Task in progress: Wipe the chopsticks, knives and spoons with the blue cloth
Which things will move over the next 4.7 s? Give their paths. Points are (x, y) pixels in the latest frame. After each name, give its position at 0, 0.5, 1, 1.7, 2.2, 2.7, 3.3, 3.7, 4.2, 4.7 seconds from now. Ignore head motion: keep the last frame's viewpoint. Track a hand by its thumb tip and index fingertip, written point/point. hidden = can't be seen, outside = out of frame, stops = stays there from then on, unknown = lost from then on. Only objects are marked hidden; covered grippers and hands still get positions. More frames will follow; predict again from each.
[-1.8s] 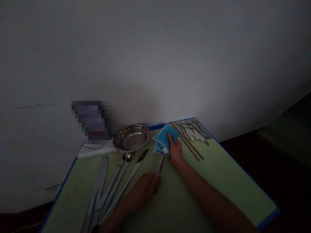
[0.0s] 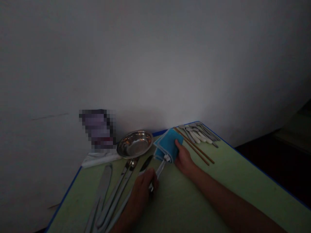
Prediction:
blue cloth: (168, 145) (167, 146) (176, 143) (177, 146) (163, 162) (166, 175) (201, 172) (200, 175) (195, 176) (195, 176)
steel table knife: (162, 164) (165, 166) (173, 164) (178, 167) (170, 157) (154, 153) (167, 164) (176, 168) (173, 168) (173, 168)
left hand: (155, 170)/(156, 188) (166, 179)/(161, 191) (164, 195)/(158, 206) (172, 192)/(161, 190) (166, 184)/(155, 188) (147, 169)/(151, 163) (137, 167)/(141, 174) (148, 173)/(149, 180) (145, 169)/(146, 179) (144, 168)/(145, 178)
right hand: (174, 139)/(170, 140) (172, 142)/(169, 143) (180, 139)/(177, 140) (180, 140)/(178, 148) (170, 153)/(165, 156) (165, 163)/(167, 168) (195, 164)/(195, 166) (192, 170)/(196, 171) (188, 169)/(195, 172) (187, 169)/(195, 173)

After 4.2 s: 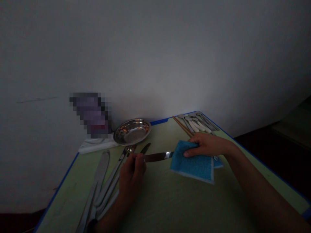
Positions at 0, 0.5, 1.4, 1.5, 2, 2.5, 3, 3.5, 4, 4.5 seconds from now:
blue cloth: (194, 162) (193, 162) (168, 163) (165, 161) (156, 162) (191, 163) (186, 181) stops
steel table knife: (170, 155) (170, 155) (155, 154) (152, 152) (158, 154) (163, 154) (157, 140) (176, 126) (180, 132) (181, 129)
left hand: (141, 155)/(142, 165) (141, 154)/(141, 165) (130, 149)/(138, 159) (128, 149)/(136, 159) (140, 150)/(142, 164) (132, 149)/(136, 164) (127, 149)/(130, 160) (160, 167)/(164, 154) (172, 181)/(176, 173) (170, 180)/(176, 173)
right hand: (185, 156)/(192, 160) (185, 156)/(193, 160) (167, 155)/(176, 158) (164, 153)/(173, 156) (151, 156)/(158, 161) (188, 154)/(196, 158) (190, 153)/(184, 136) (187, 136)/(179, 127) (186, 139)/(181, 134) (184, 136)/(183, 137)

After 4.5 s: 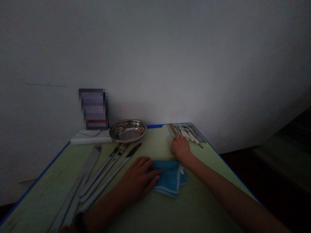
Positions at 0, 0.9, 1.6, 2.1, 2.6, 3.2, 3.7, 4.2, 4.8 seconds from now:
blue cloth: (169, 177) (169, 177) (169, 177) (169, 177) (169, 177) (149, 160) (172, 140) (162, 148) (171, 135)
steel table knife: (174, 136) (178, 142) stops
steel table knife: (84, 177) (84, 177) (84, 177) (84, 177) (77, 193) (106, 168) (138, 164) (139, 162) (144, 157)
left hand: (158, 178)/(163, 173) (106, 163)/(105, 161) (101, 179)/(99, 181) (90, 169)/(84, 173) (83, 179)/(73, 182) (121, 154)/(121, 154) (146, 150)/(148, 154) (144, 150)/(148, 152) (147, 153)/(152, 156)
right hand: (175, 142)/(174, 143) (145, 155)/(144, 148) (141, 150)/(136, 135) (142, 151)/(139, 147) (139, 154)/(140, 156) (148, 173)/(146, 155) (176, 136)/(173, 140) (169, 139)/(166, 138) (177, 135)/(177, 131)

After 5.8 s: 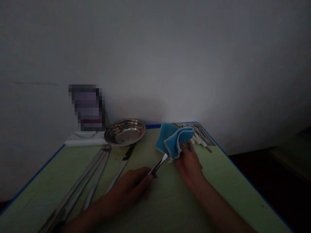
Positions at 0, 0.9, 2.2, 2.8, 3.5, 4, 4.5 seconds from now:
blue cloth: (174, 140) (160, 155) (174, 146) (170, 149) (163, 148) (159, 147) (160, 140)
steel table knife: (161, 161) (162, 165) (165, 165) (161, 167) (166, 167) (157, 165) (155, 160)
left hand: (154, 177)/(151, 187) (155, 182)/(153, 190) (155, 183)/(156, 189) (151, 181)/(156, 183) (154, 189)/(156, 193) (152, 178)/(153, 183) (153, 175)/(150, 185)
right hand: (177, 143)/(180, 137) (171, 145)/(165, 146) (183, 139)/(178, 137) (177, 142)/(175, 141) unknown

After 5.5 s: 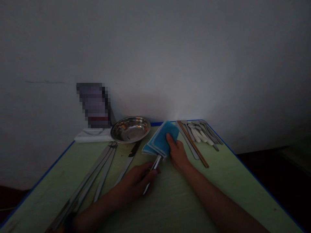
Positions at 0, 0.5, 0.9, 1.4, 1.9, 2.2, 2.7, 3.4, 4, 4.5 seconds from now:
blue cloth: (168, 137) (169, 136) (167, 138) (167, 137) (162, 141) (173, 136) (159, 143) (172, 136) (162, 142) (175, 137)
steel table knife: (159, 159) (164, 157) (162, 159) (165, 157) (161, 158) (167, 157) (157, 156) (164, 149) (159, 156) (166, 155)
left hand: (158, 171)/(157, 180) (160, 177)/(154, 188) (156, 191)/(160, 181) (157, 218)/(152, 199) (158, 181)/(149, 199) (156, 194)/(146, 219) (156, 174)/(148, 199) (148, 162)/(154, 181) (157, 173)/(152, 181) (157, 184)/(146, 197)

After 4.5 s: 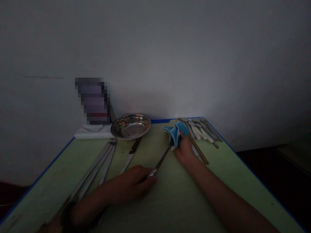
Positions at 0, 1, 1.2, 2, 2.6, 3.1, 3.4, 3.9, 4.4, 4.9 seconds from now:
blue cloth: (175, 134) (174, 132) (170, 132) (176, 133) (179, 134) (161, 142) (165, 137) (169, 132) (173, 133) (172, 133)
steel table knife: (167, 151) (164, 147) (163, 147) (166, 150) (168, 153) (160, 155) (163, 153) (163, 150) (165, 151) (166, 152)
left hand: (158, 179)/(148, 192) (154, 169)/(144, 186) (154, 168)/(148, 182) (156, 174)/(161, 171) (158, 174)/(162, 162) (157, 171)/(158, 167) (158, 174)/(158, 170) (156, 174)/(156, 171) (158, 176)/(158, 173) (156, 181)/(161, 170)
right hand: (179, 130)/(178, 130) (177, 127)/(174, 128) (172, 130)/(169, 131) (177, 130)/(176, 132) (183, 127)/(182, 136) (165, 136)/(163, 138) (172, 129)/(167, 133) (171, 132)/(169, 128) (176, 131)/(172, 129) (179, 129)/(172, 128)

